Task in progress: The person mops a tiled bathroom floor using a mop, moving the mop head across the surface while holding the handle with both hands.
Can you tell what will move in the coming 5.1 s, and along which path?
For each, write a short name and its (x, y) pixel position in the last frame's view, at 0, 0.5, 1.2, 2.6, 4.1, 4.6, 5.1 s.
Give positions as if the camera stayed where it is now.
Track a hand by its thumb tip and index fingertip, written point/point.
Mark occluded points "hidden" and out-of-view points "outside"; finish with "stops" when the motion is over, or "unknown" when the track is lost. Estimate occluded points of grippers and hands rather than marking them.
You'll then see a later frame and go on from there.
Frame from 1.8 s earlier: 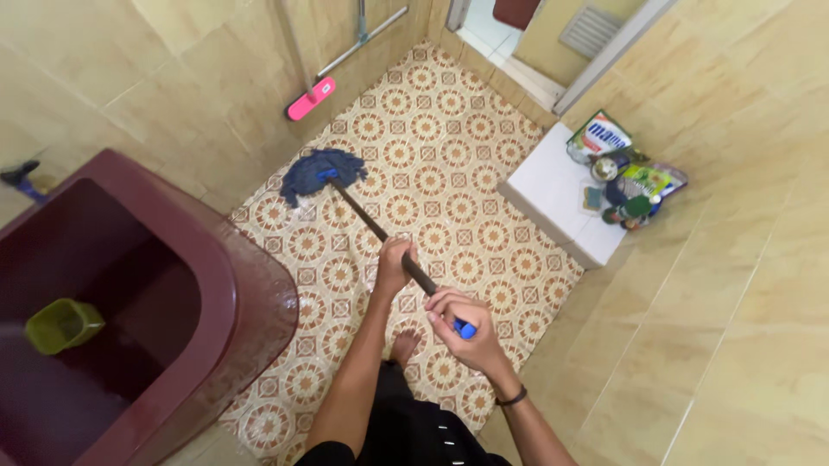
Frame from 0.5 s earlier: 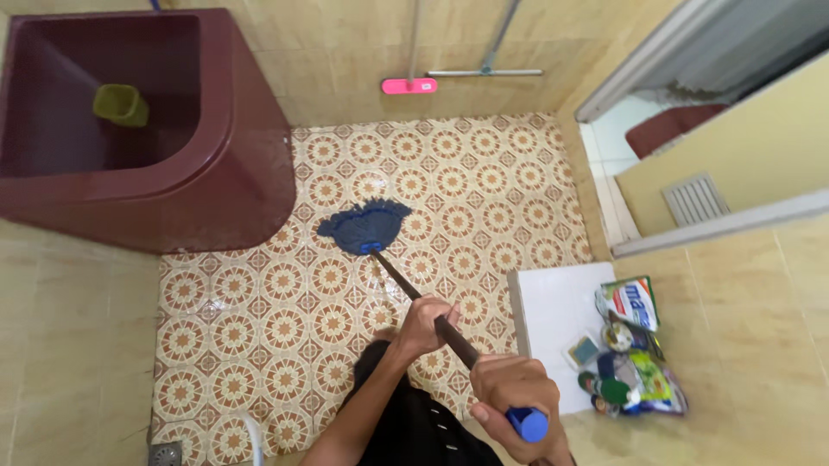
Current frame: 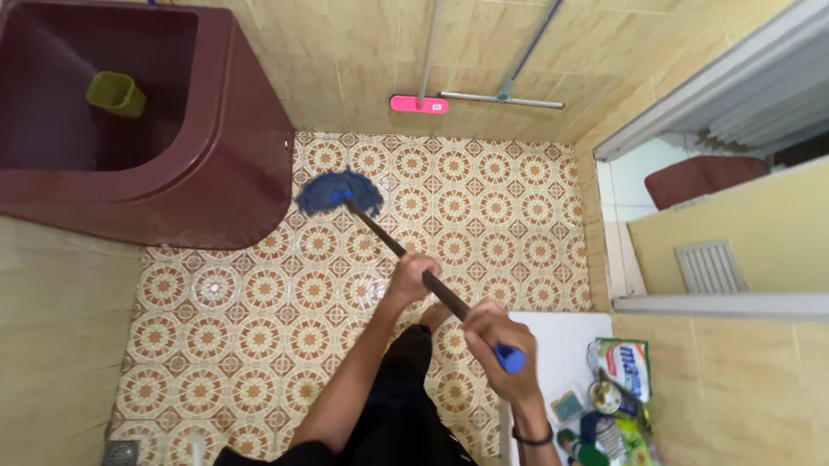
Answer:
blue mop with dark handle: (378, 232) (386, 146) (546, 112) (519, 116) (422, 271) (452, 296) (543, 284)
left hand: (439, 272)/(431, 278) (431, 196)/(425, 198) (575, 133)/(569, 145) (534, 125)/(533, 126) (475, 224)/(459, 230) (513, 254)/(497, 258) (580, 244)/(575, 255)
right hand: (462, 335)/(482, 354) (471, 223)/(489, 230) (712, 107)/(742, 101) (659, 44)/(668, 41) (524, 219)/(520, 221) (574, 257)/(571, 254) (684, 265)/(680, 265)

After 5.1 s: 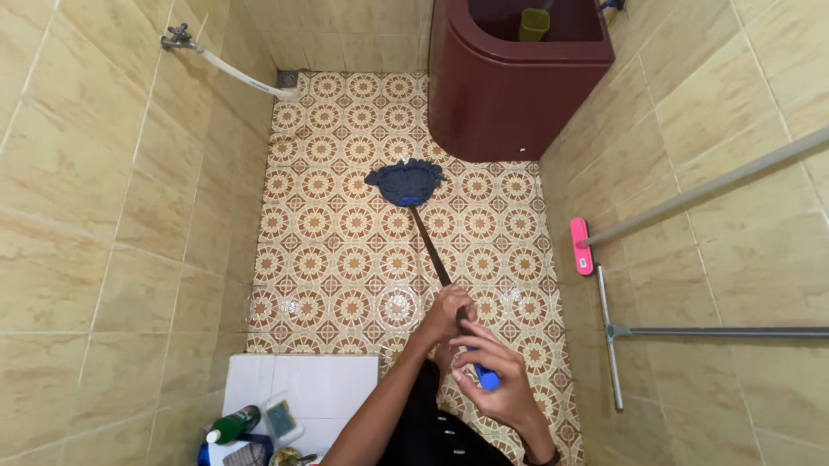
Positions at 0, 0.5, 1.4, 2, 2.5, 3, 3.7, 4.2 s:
blue mop with dark handle: (430, 247) (405, 165) (360, 34) (395, 96) (423, 140) (393, 49) (388, 40) (478, 60)
left hand: (477, 324)/(465, 316) (449, 224)/(438, 227) (336, 189)/(325, 171) (419, 181)/(401, 152) (473, 199)/(462, 209) (432, 101)/(412, 78) (426, 146)/(413, 131) (533, 119)/(514, 93)
right hand: (456, 371)/(455, 366) (420, 233)/(418, 237) (362, 76)/(364, 87) (414, 157)/(409, 165) (455, 198)/(454, 210) (417, 82)/(418, 93) (408, 97)/(412, 106) (540, 91)/(553, 101)

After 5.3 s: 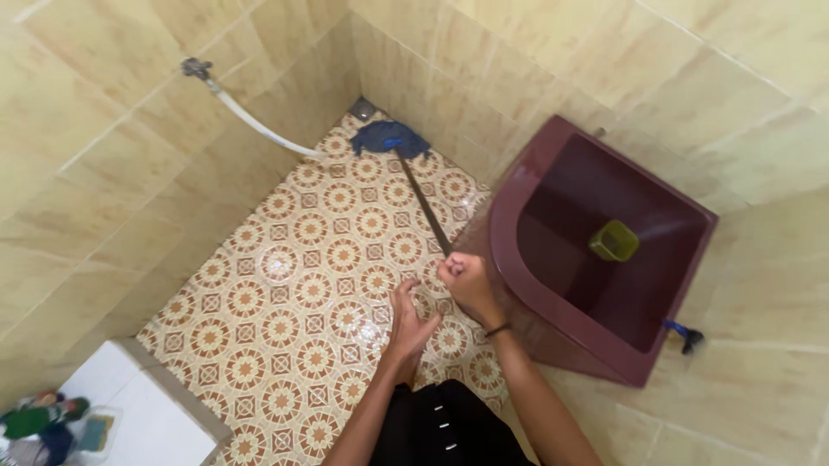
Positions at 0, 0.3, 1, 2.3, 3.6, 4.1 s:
blue mop with dark handle: (420, 195) (418, 191) (547, 255) (359, 201) (229, 409) (239, 274)
left hand: (440, 313)/(413, 279) (424, 327)/(400, 304) (577, 283)/(565, 295) (384, 324)/(366, 298) (307, 449)/(290, 453) (273, 362)/(265, 344)
right hand: (439, 263)/(449, 276) (426, 266)/(433, 274) (640, 348)/(672, 364) (372, 276)/(380, 286) outside (181, 406)/(180, 413)

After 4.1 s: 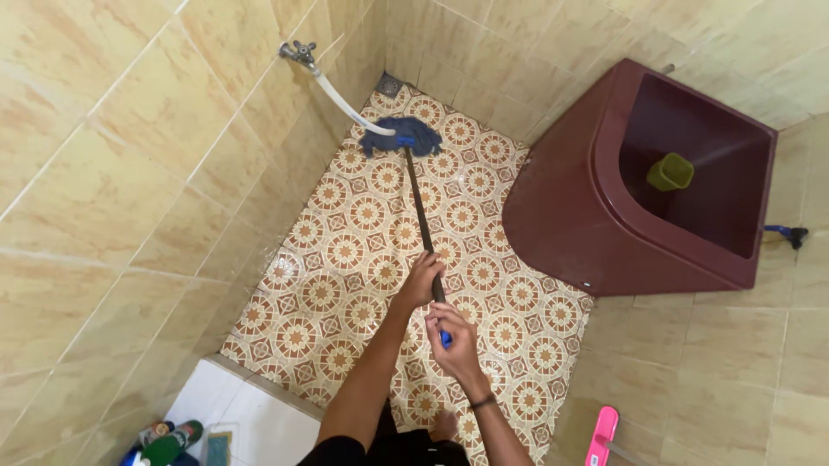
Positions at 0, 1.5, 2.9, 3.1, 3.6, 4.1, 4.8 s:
blue mop with dark handle: (420, 207) (324, 369) (313, 204) (324, 261) (370, 367) (369, 240) (422, 158)
left hand: (451, 290)/(438, 277) (398, 414)/(392, 415) (318, 291)/(324, 277) (345, 353)/(347, 339) (419, 412)/(397, 422) (395, 305)/(386, 309) (451, 230)/(450, 221)
right hand: (428, 324)/(427, 331) outside (283, 332)/(283, 346) (313, 419)/(317, 436) outside (359, 384)/(373, 393) (456, 267)/(460, 277)

